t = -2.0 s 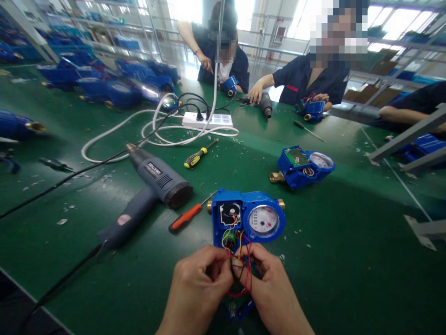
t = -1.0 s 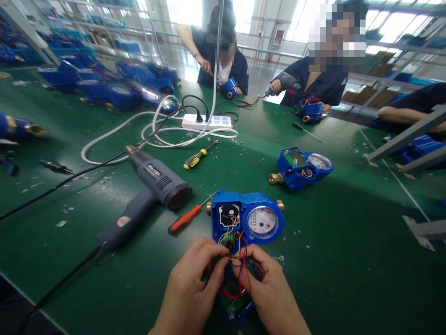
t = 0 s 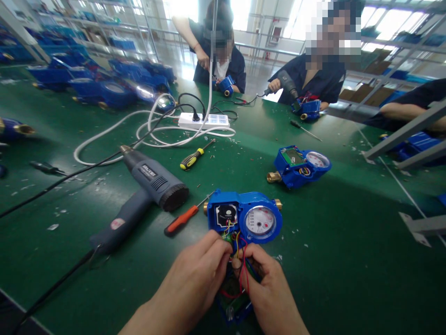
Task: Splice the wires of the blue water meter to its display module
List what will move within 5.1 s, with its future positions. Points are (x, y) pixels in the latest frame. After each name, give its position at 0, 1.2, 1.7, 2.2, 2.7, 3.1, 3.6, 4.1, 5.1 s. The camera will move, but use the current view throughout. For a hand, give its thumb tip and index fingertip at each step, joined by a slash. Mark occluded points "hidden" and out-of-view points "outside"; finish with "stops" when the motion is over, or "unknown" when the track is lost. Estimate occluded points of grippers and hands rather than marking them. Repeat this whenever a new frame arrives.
left hand: (226, 254)/(230, 262) (224, 258)/(219, 254) (221, 261)/(229, 257) (222, 263)/(230, 261) (223, 261)/(230, 262) (204, 246)/(200, 252) (223, 266)/(223, 266) (218, 265)/(223, 258) (221, 251)/(222, 264)
right hand: (238, 265)/(240, 272) (235, 261)/(232, 268) stops

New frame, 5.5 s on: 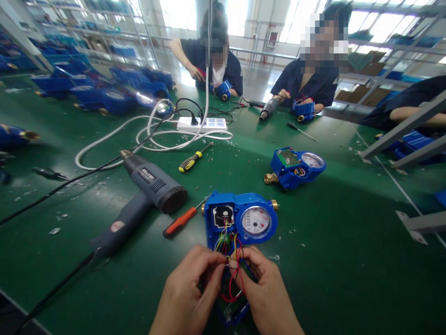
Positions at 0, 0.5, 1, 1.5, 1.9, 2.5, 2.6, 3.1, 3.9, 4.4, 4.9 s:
blue display module with wires: (232, 304) (230, 300) (232, 301) (235, 302) (242, 302) (241, 309) (241, 307) (246, 309) (243, 307) (243, 307) (243, 300)
left hand: (222, 267)/(225, 268) (221, 259)/(223, 257) (222, 268)/(222, 255) (222, 274)/(221, 278) (227, 266)/(226, 276) (210, 245)/(214, 258) (212, 249)/(213, 254) (238, 274)/(236, 273) (218, 270)/(230, 268) (222, 270)/(233, 260) (225, 271)/(235, 266)
right hand: (232, 262)/(232, 266) (232, 264)/(229, 266) (234, 263)/(232, 259) (245, 272)/(242, 266) (259, 282)/(248, 266) outside/(251, 270) outside/(251, 270) outside/(250, 273) outside/(249, 274) outside/(249, 272) outside/(251, 271)

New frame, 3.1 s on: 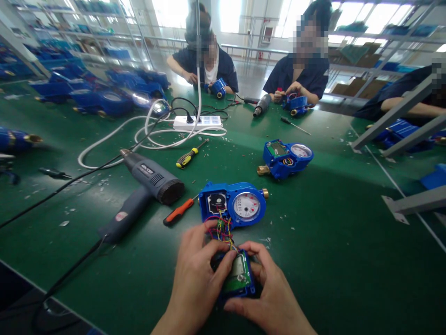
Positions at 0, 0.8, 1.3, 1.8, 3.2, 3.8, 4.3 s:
blue display module with wires: (236, 277) (234, 276) (233, 276) (234, 271) (233, 272) (231, 276) (268, 261)
left hand: (230, 251)/(229, 250) (212, 248)/(223, 247) (216, 248)/(225, 240) (219, 248)/(227, 245) (224, 245)/(225, 247) (205, 243)/(192, 226) (202, 220)/(197, 206)
right hand: (225, 312)/(241, 250) (225, 311)/(241, 251) (226, 311)/(241, 249) (229, 304)/(242, 248) (226, 307)/(240, 249) (230, 307)/(238, 249) (279, 248)/(251, 251)

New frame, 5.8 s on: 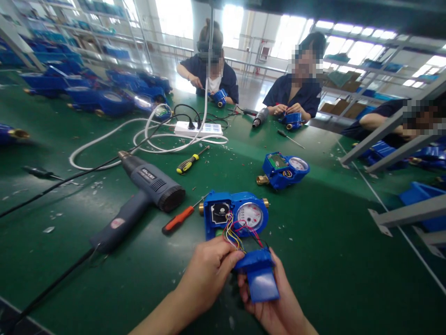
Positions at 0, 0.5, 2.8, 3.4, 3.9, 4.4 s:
blue display module with wires: (257, 272) (257, 275) hidden hidden hidden (225, 285)
blue-handled cutting pliers: outside outside outside outside outside (48, 235)
left hand: (240, 251)/(238, 268) (243, 248)/(242, 266) outside outside outside unknown
right hand: (273, 252)/(243, 271) (271, 253)/(246, 257) unknown

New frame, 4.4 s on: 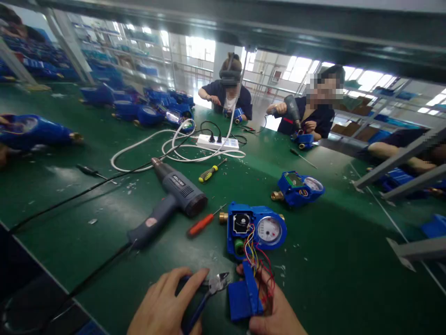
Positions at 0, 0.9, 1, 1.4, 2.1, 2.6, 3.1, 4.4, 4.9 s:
blue-handled cutting pliers: (96, 225) (228, 264) (228, 264) (229, 265) (227, 268) (228, 265) (229, 264) stops
right hand: (255, 332)/(247, 265) (255, 331)/(243, 259) (255, 328)/(244, 257) (254, 325)/(242, 258) (259, 331)/(244, 260) (254, 328)/(241, 268) (251, 326)/(241, 263) (249, 327)/(243, 267) (254, 285)/(246, 273)

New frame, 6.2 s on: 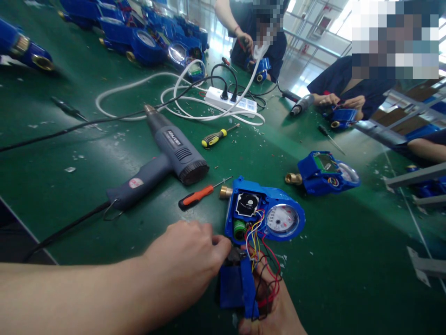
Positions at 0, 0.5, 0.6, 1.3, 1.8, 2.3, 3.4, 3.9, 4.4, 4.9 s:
blue display module with wires: (239, 285) (239, 284) (239, 284) (239, 285) (239, 285) (240, 286) (241, 291) (242, 296) (244, 300) (246, 298)
blue-handled cutting pliers: (231, 255) (228, 253) (229, 253) (239, 251) (233, 253) (224, 255) (137, 187) stops
left hand: (203, 255)/(218, 247) (203, 257)/(219, 244) (205, 254)/(219, 245) (213, 246)/(219, 243) (206, 248)/(218, 243) (196, 267)/(214, 259) (192, 228)/(194, 223) (245, 259)/(239, 260) (247, 260)/(239, 263) (241, 253)/(229, 255)
right hand: outside/(240, 257) (243, 318)/(242, 251) (241, 325)/(243, 254) (234, 329)/(240, 257) (236, 334)/(241, 253) outside/(238, 256) outside/(240, 260) outside/(238, 268) outside/(235, 265) outside/(238, 262)

